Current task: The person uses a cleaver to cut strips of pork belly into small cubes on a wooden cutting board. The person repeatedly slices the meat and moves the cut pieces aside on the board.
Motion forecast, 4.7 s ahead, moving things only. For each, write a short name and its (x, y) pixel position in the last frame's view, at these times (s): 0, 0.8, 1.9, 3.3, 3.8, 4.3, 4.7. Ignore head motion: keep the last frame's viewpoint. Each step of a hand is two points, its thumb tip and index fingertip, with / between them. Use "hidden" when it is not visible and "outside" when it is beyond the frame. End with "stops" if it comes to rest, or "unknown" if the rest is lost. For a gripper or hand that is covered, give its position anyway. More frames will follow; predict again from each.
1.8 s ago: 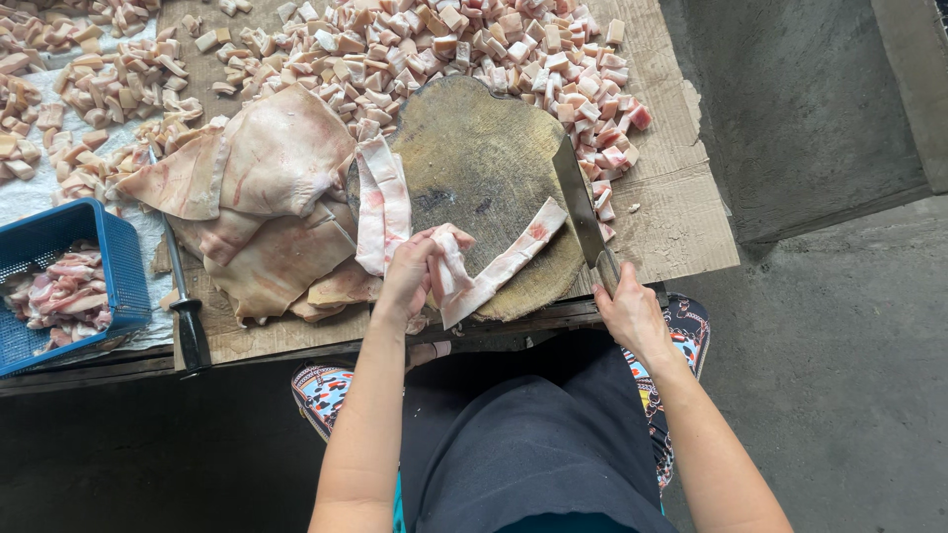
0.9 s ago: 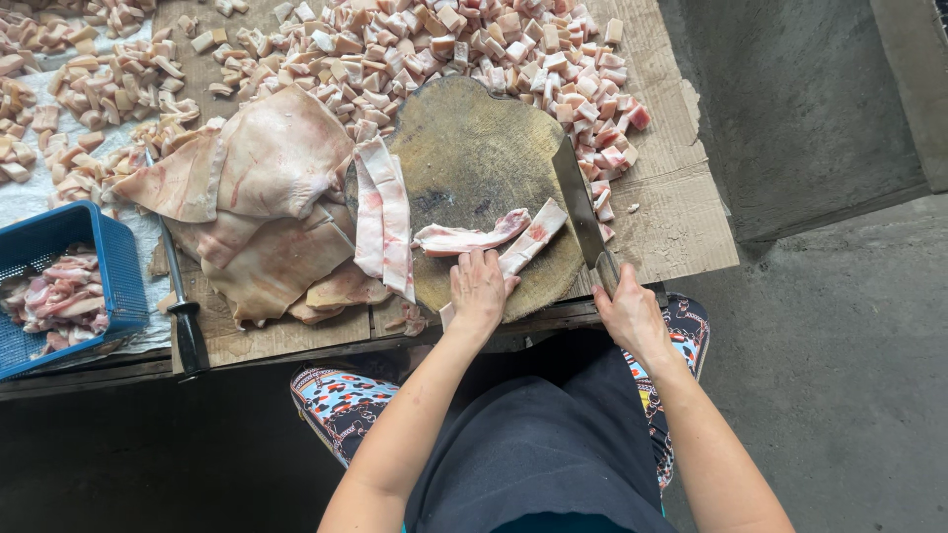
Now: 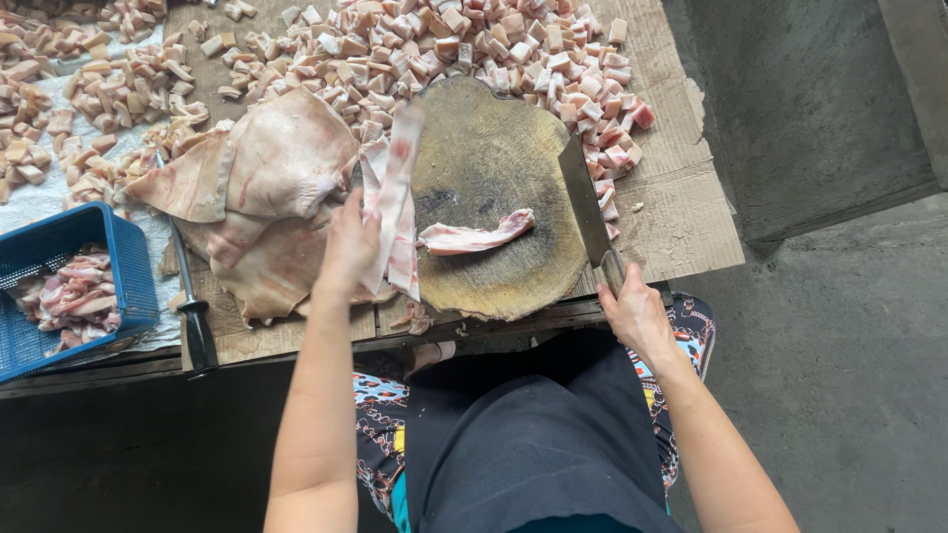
steel cleaver: (587, 212) (609, 207) (531, 212) (548, 132) (544, 172) (531, 236) (539, 151)
curved pork belly strip: (476, 237) (509, 222) (499, 257) (495, 255) (497, 254) (489, 260) (502, 259)
left hand: (380, 207)/(368, 181) (518, 227)/(505, 220) (480, 264)/(468, 252) (473, 256)/(477, 245) (491, 254)/(489, 245) (483, 255)/(480, 246) (492, 258)/(488, 245)
right hand: (601, 284)/(625, 274) (609, 276)/(640, 261) (557, 286)/(580, 279) (566, 258)/(587, 254) (574, 270)/(592, 267) (568, 308)/(583, 313) (557, 275)/(574, 269)

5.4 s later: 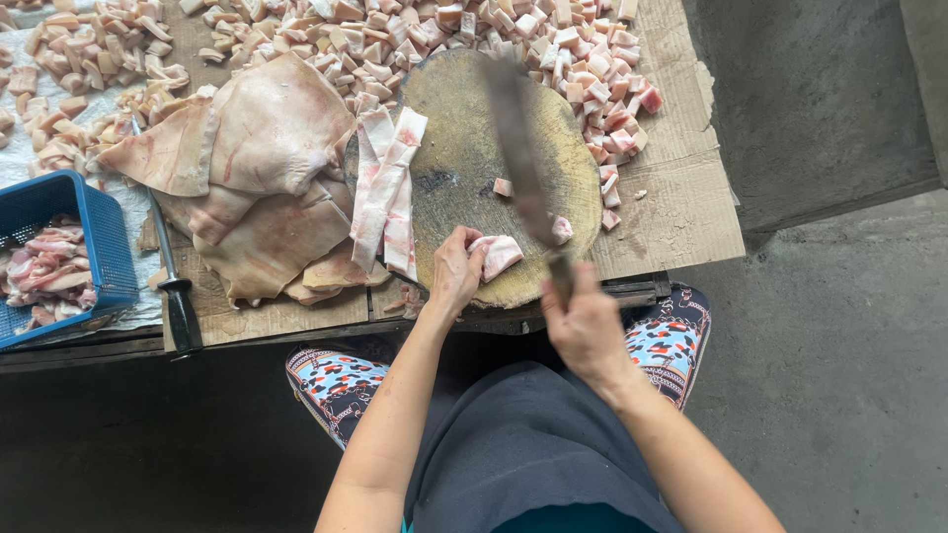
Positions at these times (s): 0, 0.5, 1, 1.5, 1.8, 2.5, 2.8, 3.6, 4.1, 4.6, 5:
steel cleaver: (523, 166) (526, 188) (489, 232) (503, 179) (596, 159) (600, 188) (601, 187) (598, 195) (588, 195) (590, 190) (587, 139)
long pork belly strip: (384, 184) (384, 184) (384, 184) (384, 184) (384, 184) (384, 184) (384, 184) (386, 183) (386, 171) (519, 226) (508, 251)
handful of pork cubes: hidden hidden (530, 211) (530, 211) (535, 200) (541, 188) (520, 228) hidden hidden hidden hidden
left hand: (484, 246)/(477, 240) (477, 246)/(478, 241) (473, 251)/(465, 232) (500, 272)/(494, 253) (493, 194)/(480, 172) (541, 216)/(549, 198) (518, 231)/(513, 214) (377, 204)/(357, 184) (404, 183)/(386, 183) (489, 225)/(478, 250) (469, 265)/(448, 261)
right hand: (547, 285)/(563, 277) (554, 287)/(566, 285) (518, 317)/(538, 308) (529, 251)/(540, 255) (599, 246)/(614, 244) (602, 260)/(620, 269) (603, 263)/(622, 272) (600, 269)/(619, 276) (600, 270)/(622, 269) (602, 270)/(622, 272) (612, 258)/(626, 248)

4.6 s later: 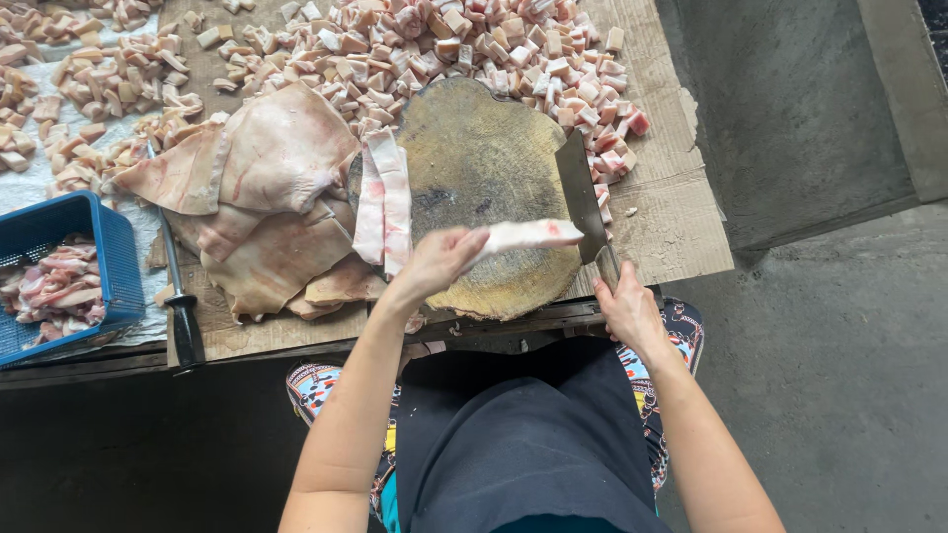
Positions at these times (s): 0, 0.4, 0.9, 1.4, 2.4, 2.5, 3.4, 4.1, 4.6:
steel cleaver: (584, 204) (578, 155) (567, 202) (535, 215) (561, 127) (510, 211) (543, 216) (559, 151) (537, 213)
long pork belly strip: (515, 237) (505, 263) (499, 264) (496, 265) (496, 262) (495, 262) (497, 257) (496, 257) (489, 262)
left hand: (487, 236)/(477, 261) (468, 277)/(448, 273) (467, 275)/(449, 271) (466, 273)/(450, 269) (473, 268)/(458, 265) (473, 269)/(458, 265) (466, 270)/(462, 260) stops
right hand: (596, 281)/(616, 283) (604, 266)/(618, 258) (588, 274)/(602, 279) (560, 282)/(582, 278) (568, 260)/(582, 261) (541, 284)/(560, 272) (569, 289)/(589, 293) (580, 268)/(595, 259) (564, 289)/(579, 282)

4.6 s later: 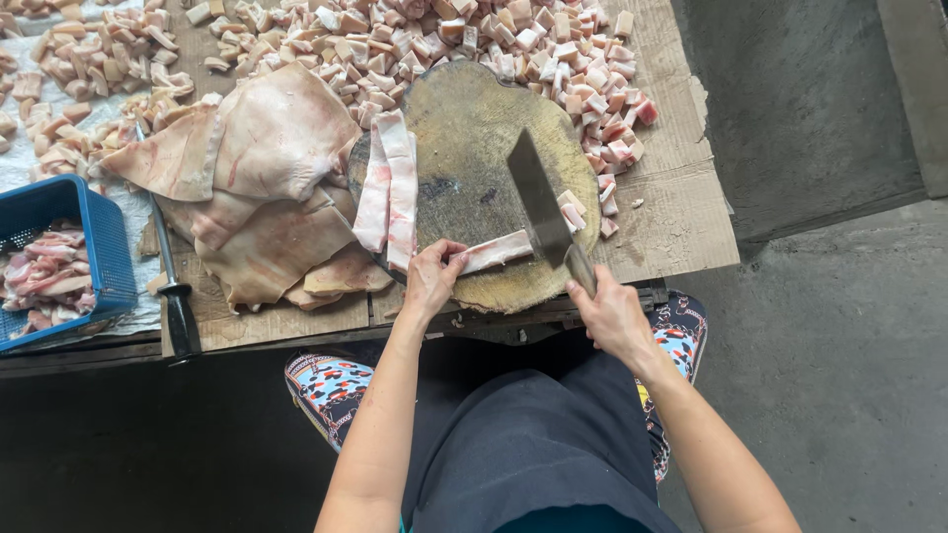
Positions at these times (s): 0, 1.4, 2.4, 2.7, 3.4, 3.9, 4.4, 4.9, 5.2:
steel cleaver: (542, 204) (542, 157) (490, 224) (518, 197) (582, 213) (545, 219) (556, 177) (540, 221) (553, 205)
handful of pork cubes: hidden hidden (553, 211) (553, 211) (557, 218) (527, 205) (446, 245) (351, 11) hidden
left hand: (465, 255)/(462, 247) (479, 253)/(475, 250) (483, 252)/(477, 242) (496, 264)/(492, 261) (571, 210)/(533, 189) (527, 201)/(513, 192) (421, 223)/(449, 222) (273, 45)/(287, 59) (405, 216)/(376, 211)
right hand: (569, 283)/(583, 275) (567, 267)/(578, 258) (524, 304)/(543, 295) (548, 282)/(560, 276) (585, 287)/(595, 297) (545, 300)/(555, 302) (570, 278)/(584, 266) (561, 293)/(579, 279) (568, 283)/(587, 271)

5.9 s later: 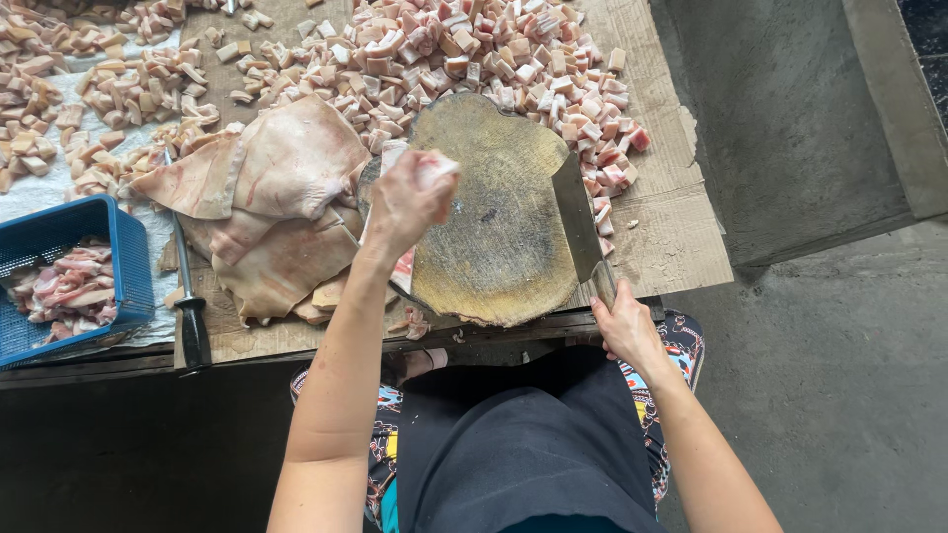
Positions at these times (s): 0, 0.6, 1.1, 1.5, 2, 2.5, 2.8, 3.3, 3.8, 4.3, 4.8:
steel cleaver: (579, 225) (574, 217) (539, 232) (575, 138) (554, 176) (536, 220) (542, 164) (541, 156) (520, 196) (518, 230) (502, 228)
long pork belly strip: (427, 175) (502, 261) (497, 271) (496, 265) (494, 266) (494, 267) (506, 261) (495, 263) (486, 266) (485, 269) (492, 264)
left hand: (450, 179)/(434, 168) (465, 267)/(449, 268) (461, 275)/(448, 270) (467, 274)/(455, 270) (470, 272)/(458, 269) (476, 269)/(463, 267) (491, 265)/(477, 265) (470, 275)/(461, 265) (471, 270)/(462, 264) (474, 270)/(466, 266) (480, 267)/(475, 262)
right hand: (594, 298)/(612, 297) (589, 289)/(607, 290) (564, 303)/(586, 297) (584, 267)/(598, 269) (576, 267)/(587, 274) (564, 288)/(575, 290) (560, 274)/(578, 273) (566, 267)/(575, 265) (551, 280)/(564, 281) (555, 300)/(570, 304) (529, 293)/(550, 283)

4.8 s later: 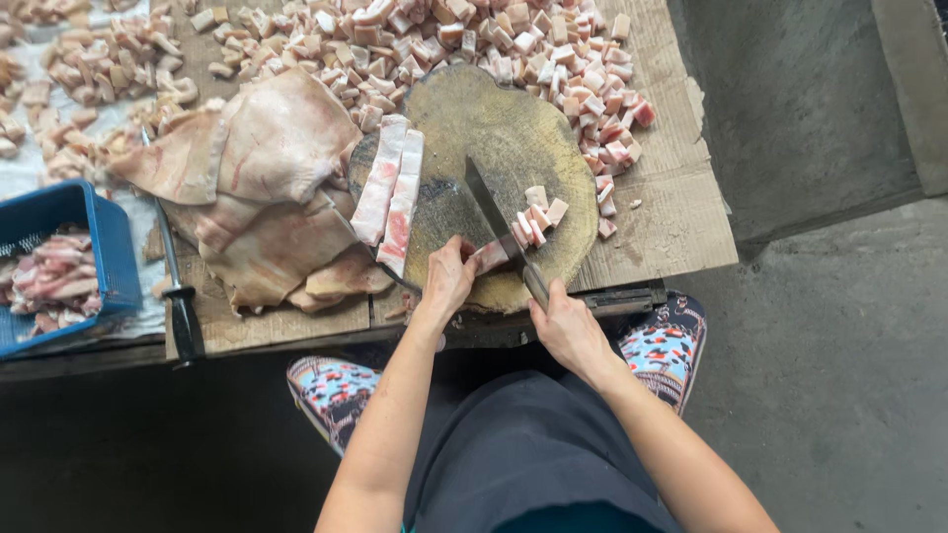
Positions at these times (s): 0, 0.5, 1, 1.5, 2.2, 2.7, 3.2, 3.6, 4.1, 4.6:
steel cleaver: (498, 222) (527, 146) (503, 228) (583, 198) (517, 217) (537, 204) (539, 209) (542, 201) (568, 214) (575, 210)
long pork belly strip: (381, 181) (381, 181) (381, 181) (381, 181) (381, 181) (381, 181) (381, 181) (379, 178) (364, 147) (507, 255)
handful of pork cubes: (536, 216) (536, 216) (536, 216) (546, 216) (517, 196) (444, 233) (382, 16) hidden hidden hidden
left hand: (475, 261)/(470, 255) (472, 251)/(472, 251) (499, 271)/(490, 265) (530, 240)/(498, 207) (512, 189)/(495, 188) (412, 220)/(443, 224) (354, 64)/(359, 71) (389, 222)/(354, 212) (366, 134)/(367, 134) (475, 252)/(469, 255)
right hand: (526, 289)/(547, 278) (551, 283)/(567, 279) (537, 295)/(549, 290) (593, 271)/(612, 271) (534, 297)/(549, 291) (554, 278)/(576, 276) (556, 281)/(577, 275) (557, 279)/(577, 274) (581, 281)/(606, 282) (585, 282)/(604, 290)

